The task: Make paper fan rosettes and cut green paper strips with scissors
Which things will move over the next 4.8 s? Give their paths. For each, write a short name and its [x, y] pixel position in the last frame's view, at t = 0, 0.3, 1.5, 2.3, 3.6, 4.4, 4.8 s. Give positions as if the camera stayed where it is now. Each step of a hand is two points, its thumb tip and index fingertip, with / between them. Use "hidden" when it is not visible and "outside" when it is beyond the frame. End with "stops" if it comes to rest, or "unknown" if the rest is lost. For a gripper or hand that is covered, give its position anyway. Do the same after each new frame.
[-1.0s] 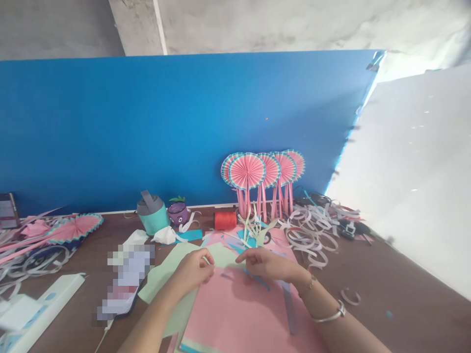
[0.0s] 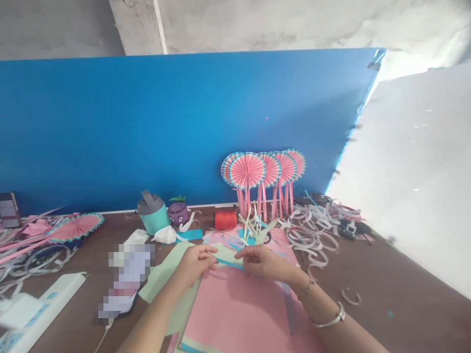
blue paper strip: [231, 264] [230, 264] [226, 269] [225, 270] [225, 272] [224, 271] [237, 273]
left hand: [219, 259]/[216, 254] [218, 259]/[214, 260] [206, 263]/[206, 268] [204, 265]/[205, 269] [201, 265]/[203, 269] [194, 262]/[203, 260] [228, 279]/[241, 279]
right hand: [247, 268]/[236, 261] [249, 269]/[242, 270] [250, 273]/[240, 267] stops

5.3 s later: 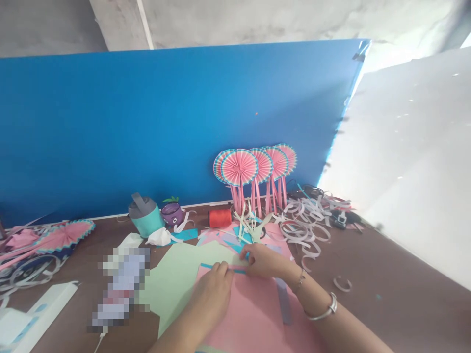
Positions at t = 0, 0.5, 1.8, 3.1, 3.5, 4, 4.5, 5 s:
pink paper sheet with striped border: [232, 316] [232, 316] [226, 306] [226, 311] [225, 312] [224, 309] [229, 307] [230, 309]
blue paper strip: [223, 269] [224, 269] [185, 277] stops
blue paper strip: hidden hidden hidden [260, 241] [257, 253] [246, 265] [253, 240] [238, 247]
left hand: [222, 287]/[232, 284] [219, 286]/[232, 280] [216, 280]/[226, 284] [222, 285]/[237, 290] [231, 288]/[235, 293] [228, 283]/[230, 296] [227, 284]/[229, 300] [234, 278]/[229, 278]
right hand: [253, 273]/[242, 262] [252, 272]/[243, 263] [264, 224]/[257, 220] [255, 223]/[251, 226] [246, 239]/[241, 243] [251, 227]/[245, 237] [254, 227]/[251, 231] [249, 232]/[247, 232]

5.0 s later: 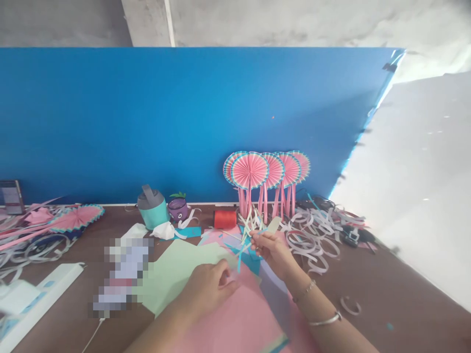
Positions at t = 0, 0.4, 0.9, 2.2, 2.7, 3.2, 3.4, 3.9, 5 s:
pink paper sheet with striped border: [228, 314] [227, 313] [218, 315] stops
blue paper strip: [241, 251] [246, 243] [255, 241] [242, 251] [236, 262] [235, 264] [235, 269] stops
left hand: [235, 282]/[229, 281] [227, 273]/[226, 284] [226, 288]/[232, 302] [228, 266]/[238, 266] [225, 263]/[231, 270] [222, 276]/[227, 289] [221, 278]/[226, 293] [223, 277]/[228, 285] [221, 280]/[235, 277]
right hand: [254, 237]/[251, 236] [254, 236]/[250, 237] [256, 237]/[251, 234] [263, 234]/[255, 235] [237, 264]/[224, 264] [247, 264]/[255, 267] [247, 268]/[257, 268] [249, 269]/[257, 269] [252, 270]/[256, 269]

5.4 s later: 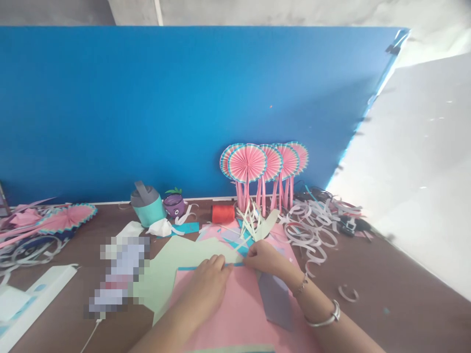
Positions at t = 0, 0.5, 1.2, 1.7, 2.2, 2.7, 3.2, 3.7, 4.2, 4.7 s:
pink paper sheet with striped border: [219, 309] [219, 309] [223, 307] [225, 301] [218, 299] [218, 301] [215, 302] [217, 305] [226, 299] [228, 295]
blue paper strip: [236, 265] [239, 265] [239, 259] [234, 253] [234, 253] [235, 254] [236, 259] [241, 266] [233, 258] [233, 258]
pale green paper strip: hidden hidden hidden hidden hidden hidden hidden hidden [261, 222] [257, 237]
left hand: [218, 277]/[233, 272] [216, 278]/[233, 270] [221, 270]/[233, 268] [224, 257]/[226, 258] [222, 257]/[223, 263] [223, 258]/[224, 264] [224, 262]/[225, 260] [231, 269]/[227, 274] [227, 267]/[231, 270] [232, 265]/[231, 253]
right hand: [251, 263]/[258, 263] [257, 264]/[266, 264] [254, 255]/[262, 259] [248, 246]/[248, 251] [250, 250]/[243, 252] [250, 251]/[248, 257] [272, 228]/[270, 236] [257, 237]/[258, 240] [262, 225]/[259, 228] [242, 243]/[242, 247]

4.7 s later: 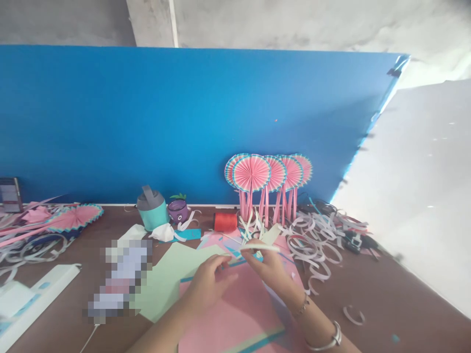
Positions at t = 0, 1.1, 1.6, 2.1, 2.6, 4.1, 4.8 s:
pale green paper strip: [259, 247] [217, 270] [227, 272] [214, 268] [217, 260] [219, 265] [219, 266]
left hand: [232, 275]/[232, 263] [195, 276]/[200, 272] [202, 273]/[212, 270] [189, 274]/[196, 269] [193, 267]/[199, 259] [188, 277]/[199, 268] [186, 277]/[199, 270]
right hand: [244, 253]/[243, 256] [242, 263]/[235, 264] [254, 267]/[244, 265] [244, 268]/[240, 272] [247, 261]/[244, 264] [252, 265]/[243, 260] [254, 266]/[243, 260]

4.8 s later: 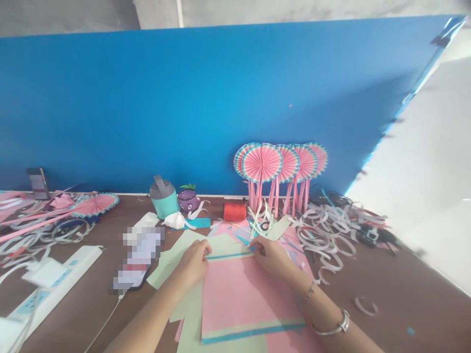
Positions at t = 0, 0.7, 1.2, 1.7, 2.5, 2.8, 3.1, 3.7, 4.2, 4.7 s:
pink paper sheet with striped border: [244, 295] [244, 295] [244, 295] [245, 293] [235, 295] [234, 294] [232, 297] [228, 298] stops
pale green paper strip: [230, 253] [231, 259] [231, 260] [199, 264] stops
pale green paper strip: hidden hidden hidden hidden [270, 233] [268, 234] [261, 234] [246, 245] [243, 251] [239, 255]
left hand: [197, 263]/[209, 256] [197, 263]/[211, 257] [198, 264]/[209, 257] [198, 263]/[209, 257] [238, 284]/[247, 275] [238, 284]/[246, 281] [236, 277]/[240, 285] [236, 258]/[234, 270] [228, 259]/[231, 268] [231, 260]/[234, 268]

